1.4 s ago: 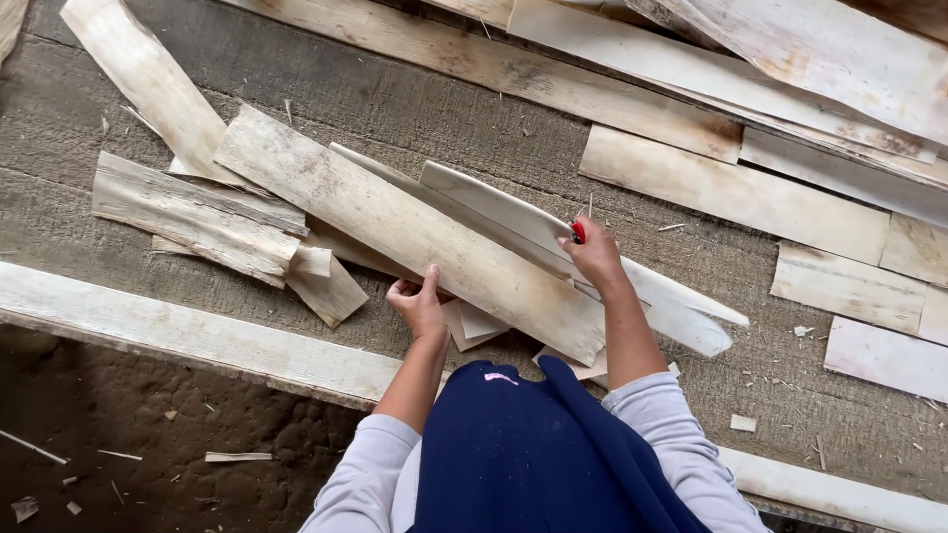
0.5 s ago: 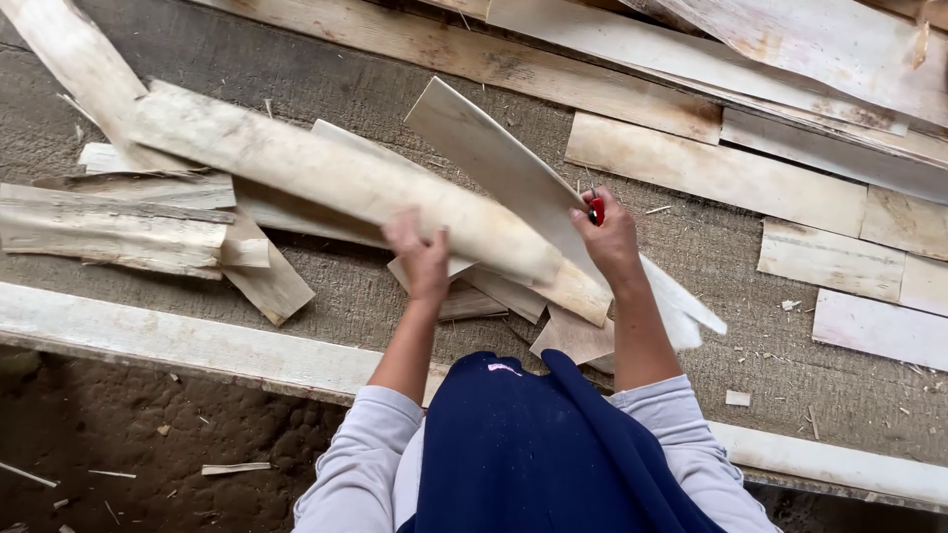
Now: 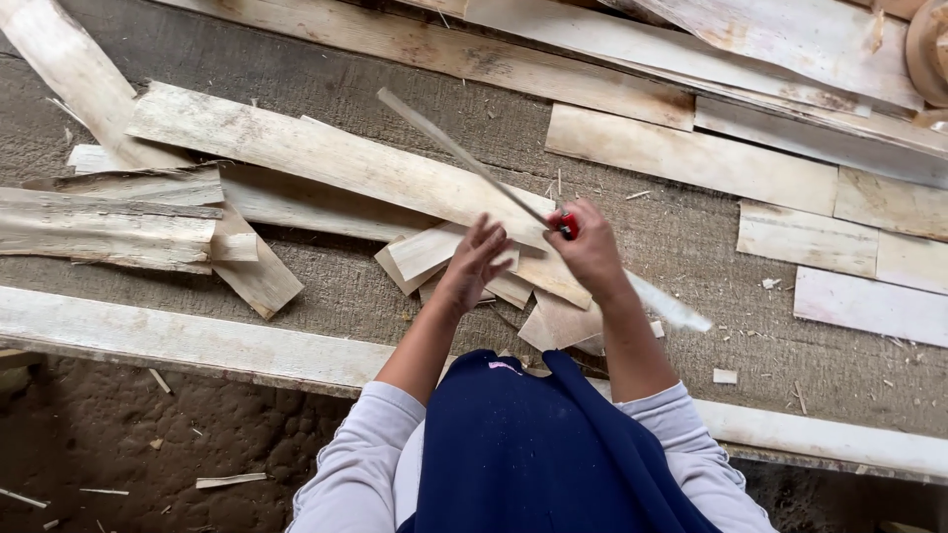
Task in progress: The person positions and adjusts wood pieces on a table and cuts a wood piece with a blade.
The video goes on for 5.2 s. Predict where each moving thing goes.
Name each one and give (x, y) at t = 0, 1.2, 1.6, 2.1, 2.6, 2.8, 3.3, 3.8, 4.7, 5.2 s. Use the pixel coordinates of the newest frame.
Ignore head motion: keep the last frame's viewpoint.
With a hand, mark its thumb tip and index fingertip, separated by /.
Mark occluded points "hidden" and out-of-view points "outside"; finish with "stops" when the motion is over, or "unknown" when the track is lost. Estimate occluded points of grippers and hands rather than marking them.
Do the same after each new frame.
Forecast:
red utility knife: (567, 227) (761, 315) (736, 352) (796, 328) (786, 326) (785, 323) (800, 325) (835, 358) (819, 348) (800, 347)
long yellowish veneer strip with split end: (541, 218) (697, 318) (710, 320) (765, 337) (767, 346) (770, 347) (792, 331) (805, 326) (749, 254) (680, 270)
left hand: (504, 227)/(486, 215) (591, 289)/(593, 289) (615, 302)/(610, 299) (676, 274)/(651, 261) (660, 290)/(648, 286) (669, 291)/(666, 280) (682, 270)/(650, 259) (771, 363)/(759, 323) (746, 324)/(720, 284) (705, 310)/(687, 297)
right hand: (544, 239)/(548, 227) (744, 333)/(743, 317) (704, 358)/(715, 339) (780, 337)/(783, 329) (775, 339)/(775, 330) (771, 333)/(773, 326) (788, 336)/(791, 333) (822, 338)/(822, 348) (788, 361)/(791, 334) (787, 363)/(779, 345)

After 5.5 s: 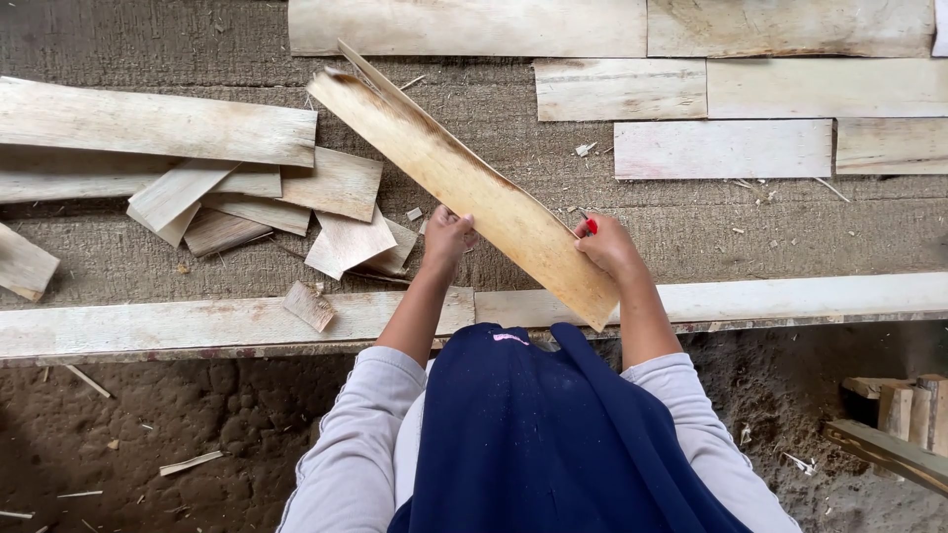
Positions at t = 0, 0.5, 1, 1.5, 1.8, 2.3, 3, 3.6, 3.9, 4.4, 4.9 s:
red utility knife: (590, 225) (604, 227) (597, 206) (434, 256) (403, 236) (389, 199) (320, 211) (252, 201) (254, 216) (376, 202) (538, 260)
long yellowish veneer strip with split end: (467, 190) (483, 196) (485, 176) (491, 184) (491, 184) (491, 184) (491, 184) (491, 184) (491, 184) (491, 184) (490, 175)
short straight-edged veneer piece: (182, 191) (182, 191) (182, 191) (182, 191) (182, 191) (182, 191) (166, 179) (179, 177) (156, 216) (337, 141) (531, 204)
left hand: (467, 217)/(458, 208) (491, 226)/(483, 225) (453, 227)/(455, 224) (397, 257)/(405, 251) (339, 272)/(347, 271) (283, 247)/(289, 249) (179, 195)/(196, 200) (172, 198)/(185, 210) (135, 211)/(166, 214) (337, 183)/(337, 165) (470, 195)/(478, 182)
right hand: (575, 247)/(573, 237) (599, 250)/(591, 242) (592, 208)/(593, 201) (430, 265)/(433, 256) (395, 247)/(398, 235) (361, 191)/(369, 176) (309, 227)/(310, 213) (248, 212)/(242, 188) (239, 224)/(228, 209) (351, 194)/(360, 184) (520, 251)/(530, 246)

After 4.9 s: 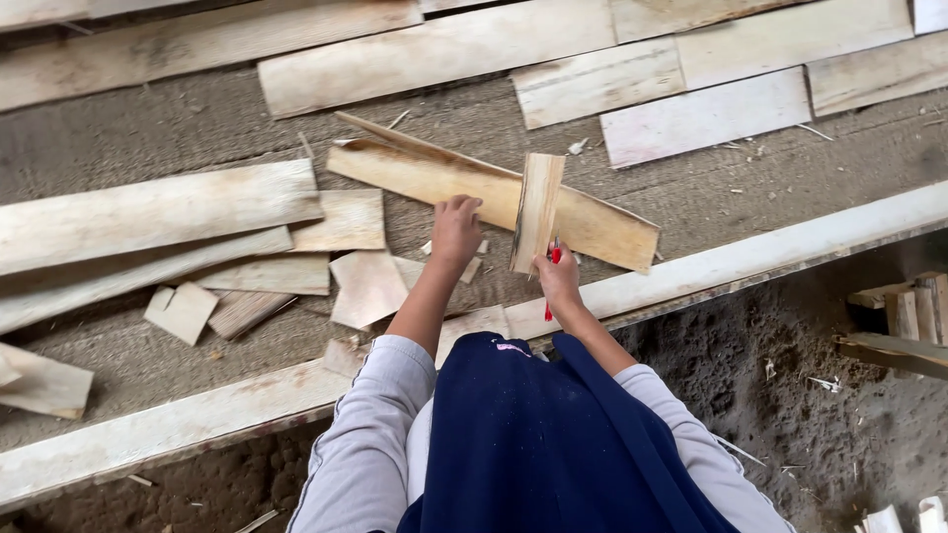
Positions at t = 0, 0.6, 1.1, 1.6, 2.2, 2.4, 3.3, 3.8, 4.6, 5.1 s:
red utility knife: (554, 264) (563, 263) (570, 249) (585, 251) (550, 257) (543, 254) (560, 247) (607, 236) (545, 247) (558, 222)
long yellowish veneer strip with split end: (492, 195) (492, 194) (515, 219) (557, 203) (523, 219) (524, 217) (519, 219) (519, 220) (516, 220) (534, 133)
short straight-edged veneer piece: (536, 213) (540, 219) (555, 199) (582, 198) (536, 212) (529, 212) (525, 215) (524, 217) (530, 220) (536, 180)
left hand: (475, 218)/(480, 203) (480, 190)/(491, 161) (512, 193)/(505, 192) (554, 186)/(556, 180) (499, 204)/(500, 190) (513, 220)/(513, 199) (525, 243)/(514, 198) (527, 247)/(513, 199) (490, 210)/(487, 205) (472, 179)/(469, 173)
right hand: (535, 259)/(543, 251) (542, 264)/(547, 256) (549, 245)/(557, 240) (568, 238)/(583, 231) (536, 251)/(552, 218) (532, 249)/(546, 216) (554, 251)/(567, 216) (601, 243)/(620, 210) (526, 255)/(548, 238) (528, 213)/(537, 212)

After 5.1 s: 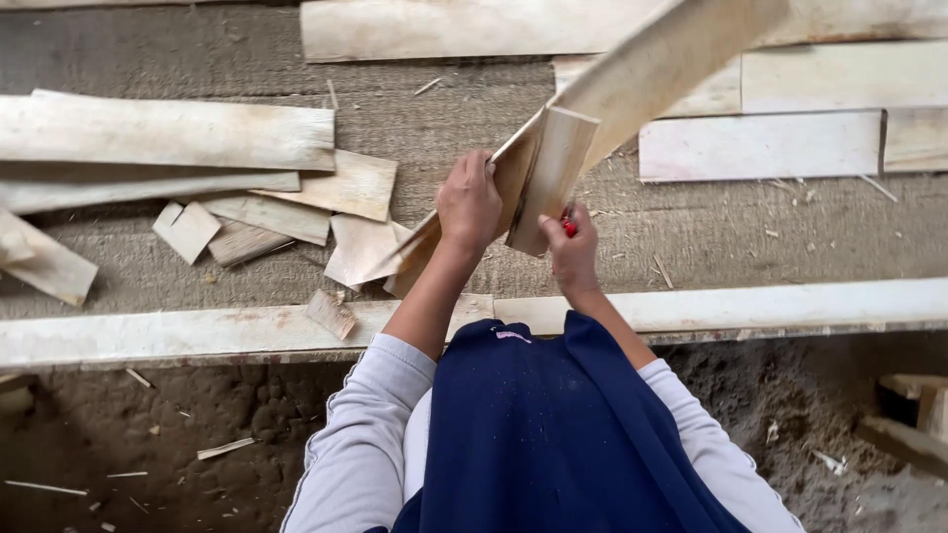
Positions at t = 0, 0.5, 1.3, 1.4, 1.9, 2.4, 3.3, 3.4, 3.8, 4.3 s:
red utility knife: (569, 228) (441, 210) (166, 199) (228, 201) (281, 188) (355, 189) (524, 243) (523, 242) (586, 254) (564, 235)
long pale veneer strip: (126, 132) (126, 132) (126, 132) (126, 132) (144, 119) (219, 133) (367, 182) (369, 183) (358, 179) (353, 176)
long yellowish veneer strip with split end: (570, 133) (353, 95) (74, 250) stops
short straight-edged veneer piece: (552, 181) (400, 186) (126, 173) (188, 157) (262, 141) (340, 141) (520, 224) (520, 225) (566, 207) (544, 202)
left hand: (490, 166)/(489, 160) (364, 209)/(354, 197) (114, 214)/(61, 187) (156, 197)/(134, 178) (193, 150)/(202, 153) (263, 165)/(267, 165) (418, 219)/(421, 227) (431, 222)/(432, 241) (477, 234)/(484, 176) (477, 231)/(486, 171)
right hand: (540, 212)/(550, 214) (419, 219)/(436, 216) (131, 215)/(156, 205) (187, 198)/(207, 190) (256, 178)/(276, 185) (330, 180)/(352, 166) (518, 250)/(546, 214) (516, 250)/(546, 213) (566, 234)/(577, 214) (549, 234)/(561, 214)

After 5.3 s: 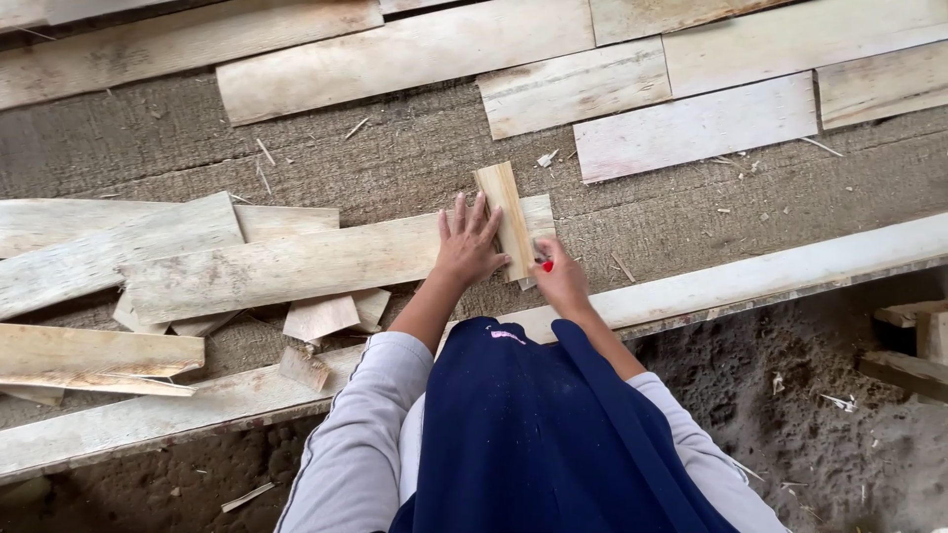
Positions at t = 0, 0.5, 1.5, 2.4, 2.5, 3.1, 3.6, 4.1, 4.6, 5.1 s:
red utility knife: (547, 265) (550, 271) (560, 268) (561, 247) (571, 247) (541, 248) (539, 246) (543, 262) (545, 289) (545, 290)
right hand: (525, 267)/(531, 244) (532, 272)/(537, 246) (541, 277)/(552, 246) (548, 221)/(556, 216) (559, 222)/(572, 207) (524, 234)/(541, 224) (521, 230)/(537, 220) (521, 238)/(533, 227) (526, 278)/(539, 267) (533, 303)/(550, 281)

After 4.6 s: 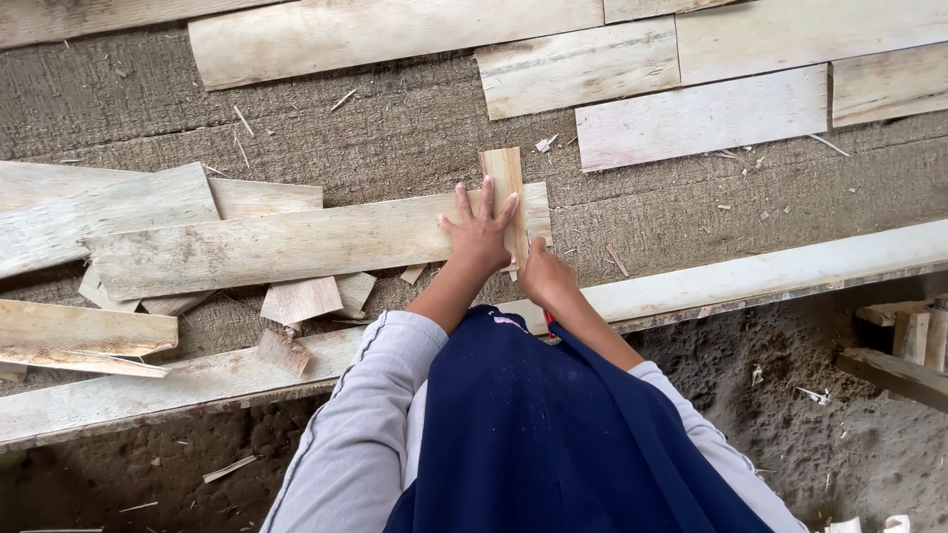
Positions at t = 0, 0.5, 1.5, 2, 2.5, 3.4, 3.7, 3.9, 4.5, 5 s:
red utility knife: (539, 281) (539, 282) (543, 262) (535, 268) (543, 248) (535, 272) (539, 273) (555, 247) hidden hidden
short straight-edged veneer piece: (505, 207) (506, 209) (507, 210) (508, 212) (508, 210) (505, 210) (505, 210) (507, 210) (509, 212) (554, 197)
small rectangular veneer offcut: hidden hidden hidden hidden hidden (539, 218) (539, 218) (539, 218) (608, 217) (609, 226)
left hand: (511, 262)/(513, 199) (510, 263)/(513, 201) (505, 261)/(514, 200) (508, 263)/(513, 202) (511, 263)/(513, 202) (503, 261)/(512, 201) (506, 262)/(512, 202) (509, 262)/(513, 201) (436, 226)/(439, 192) (411, 212)/(413, 205)
right hand: (520, 269)/(534, 258) (526, 296)/(545, 273) (521, 252)/(537, 241) (527, 281)/(538, 273) (529, 233)/(541, 223) (527, 282)/(537, 275) (531, 297)/(542, 281) (538, 252)/(556, 243) (566, 237)/(587, 233) (534, 262)/(576, 239)

